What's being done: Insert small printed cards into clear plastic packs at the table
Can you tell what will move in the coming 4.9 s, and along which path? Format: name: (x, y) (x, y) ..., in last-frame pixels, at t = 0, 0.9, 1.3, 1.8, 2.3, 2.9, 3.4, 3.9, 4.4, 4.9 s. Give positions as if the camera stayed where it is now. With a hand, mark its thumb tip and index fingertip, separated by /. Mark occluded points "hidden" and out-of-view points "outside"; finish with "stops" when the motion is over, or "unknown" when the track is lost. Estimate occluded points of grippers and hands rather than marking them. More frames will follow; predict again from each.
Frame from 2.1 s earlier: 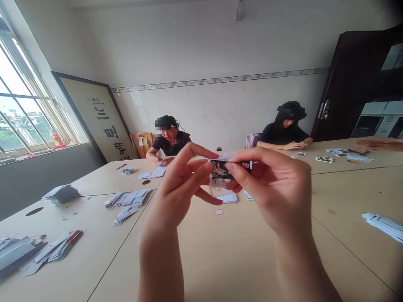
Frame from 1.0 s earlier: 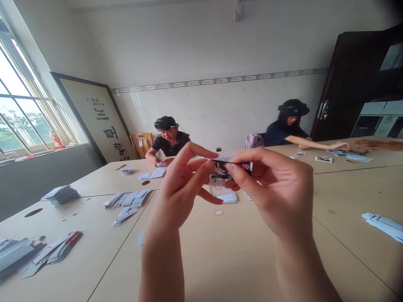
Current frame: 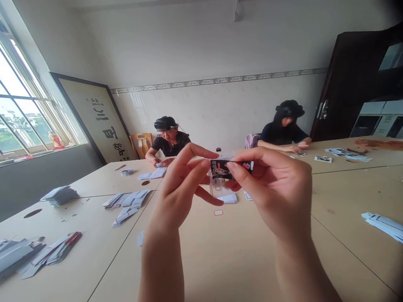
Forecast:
clear plastic box with black label: (225, 176) (227, 176) (227, 175) (227, 174) (230, 174) (228, 167) (227, 166) (229, 166) (225, 170) (228, 168)
left hand: (213, 158)/(215, 162) (221, 161)/(216, 163) (221, 164)/(217, 167) (223, 165)/(218, 170) (225, 166)/(223, 171) (216, 159)/(214, 164) (216, 157)/(211, 163) (216, 160)/(216, 164) (211, 155)/(208, 160) (228, 167)/(213, 159)
right hand: (231, 167)/(230, 169) (230, 163)/(231, 166) (230, 162)/(233, 165) (230, 161)/(233, 165) (230, 161)/(237, 165) (225, 155)/(244, 157) (234, 150)/(240, 158) (235, 150)/(240, 158) (234, 154)/(237, 151) (239, 151)/(241, 152)

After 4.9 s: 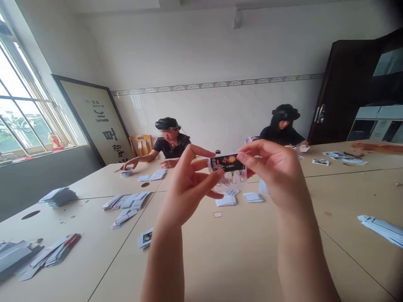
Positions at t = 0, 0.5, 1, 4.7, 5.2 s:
clear plastic box with black label: (227, 170) (219, 170) (202, 166) hidden hidden
left hand: (227, 170)/(213, 162) (210, 167)/(204, 157) (196, 161)/(193, 151) (191, 192)/(187, 190) (182, 176)/(183, 176)
right hand: (238, 155)/(239, 155) (233, 162)/(231, 151) (212, 157)/(213, 156) unknown

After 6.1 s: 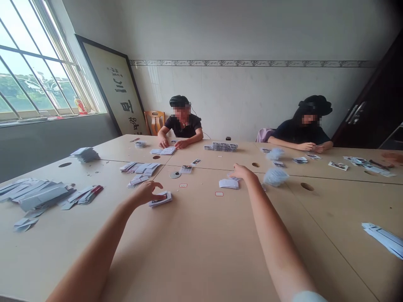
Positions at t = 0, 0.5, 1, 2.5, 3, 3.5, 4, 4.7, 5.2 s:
small clear plastic box: (234, 176) (233, 175) (233, 174) (200, 195) (200, 195) (200, 195) (200, 195) (200, 195) hidden
black printed label card: hidden hidden hidden (184, 188) (189, 190) (195, 186) (196, 184) (192, 187) (189, 188)
left hand: (166, 196)/(162, 190) (163, 203)/(162, 196) (166, 199)/(163, 196) (185, 192)/(186, 184) (189, 192)/(192, 185) (186, 188)/(186, 184) (165, 189)/(163, 186) (184, 190)/(185, 193) (188, 193)/(190, 190)
right hand: (230, 173)/(233, 170) (234, 176)/(238, 173) (232, 175)/(238, 172) (192, 183)/(198, 184) (196, 190)/(199, 194) (202, 186)/(204, 192) (203, 186)/(206, 192) (201, 188)/(203, 193) (196, 191)/(199, 193)

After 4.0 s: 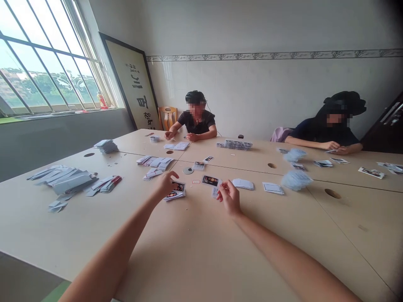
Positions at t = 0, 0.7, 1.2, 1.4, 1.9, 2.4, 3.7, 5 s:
black printed label card: (211, 180) (207, 184) (204, 184) (205, 182) (207, 181) (206, 184) (207, 191) (208, 184)
left hand: (179, 183)/(177, 180) (199, 186)/(199, 189) (202, 190)/(205, 187) (201, 188)/(202, 182) (198, 181)/(198, 182) (201, 181)/(200, 186) (207, 187)/(201, 192) (192, 176)/(188, 180)
right hand: (219, 184)/(221, 189) (216, 185)/(218, 191) (211, 188)/(214, 190) (212, 187)/(215, 190) (214, 186)/(218, 188) (213, 187)/(217, 189) (209, 191)/(209, 197) (217, 188)/(219, 192)

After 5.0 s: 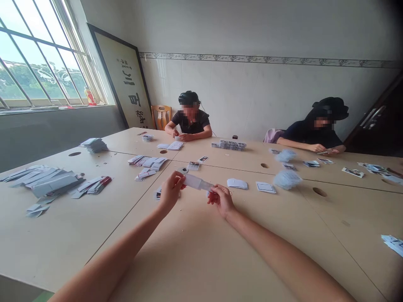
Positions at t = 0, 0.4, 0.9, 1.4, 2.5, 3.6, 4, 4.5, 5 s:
black printed label card: (203, 185) (203, 185) (203, 184) (203, 185) (210, 186) (207, 184) (207, 183) (193, 170) (181, 172)
white backing paper: (192, 181) (192, 181) (191, 181) (190, 181) (193, 179) (212, 198) (204, 213) stops
left hand: (187, 176)/(183, 180) (186, 177)/(182, 181) (187, 175)/(181, 180) (186, 175)/(181, 180) (186, 172)/(182, 178) (203, 192)/(209, 190) (205, 197)/(211, 200) (196, 185)/(198, 181) (180, 173)/(178, 171)
right hand: (212, 188)/(213, 192) (211, 188)/(213, 192) (211, 188)/(212, 192) (210, 187)/(211, 193) (213, 185)/(212, 189) (209, 188)/(208, 189) (208, 187)/(206, 190) (203, 198)/(202, 195) (206, 221)/(202, 218)

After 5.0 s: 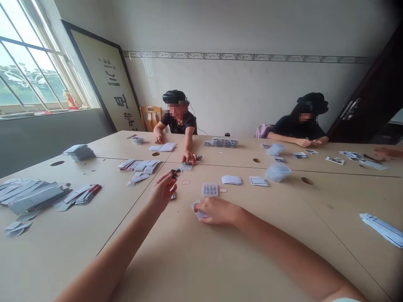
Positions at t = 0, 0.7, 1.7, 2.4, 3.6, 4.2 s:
black printed label card: (175, 174) (176, 178) (198, 186) (197, 192) stops
white backing paper: (200, 211) (231, 175) hidden hidden hidden hidden
left hand: (174, 175)/(171, 173) (177, 176)/(174, 178) (194, 186)/(192, 186) (195, 188)/(190, 195) stops
right hand: (203, 221)/(198, 218) (236, 168)/(236, 170) (201, 182)/(203, 179) (199, 191)/(199, 192) stops

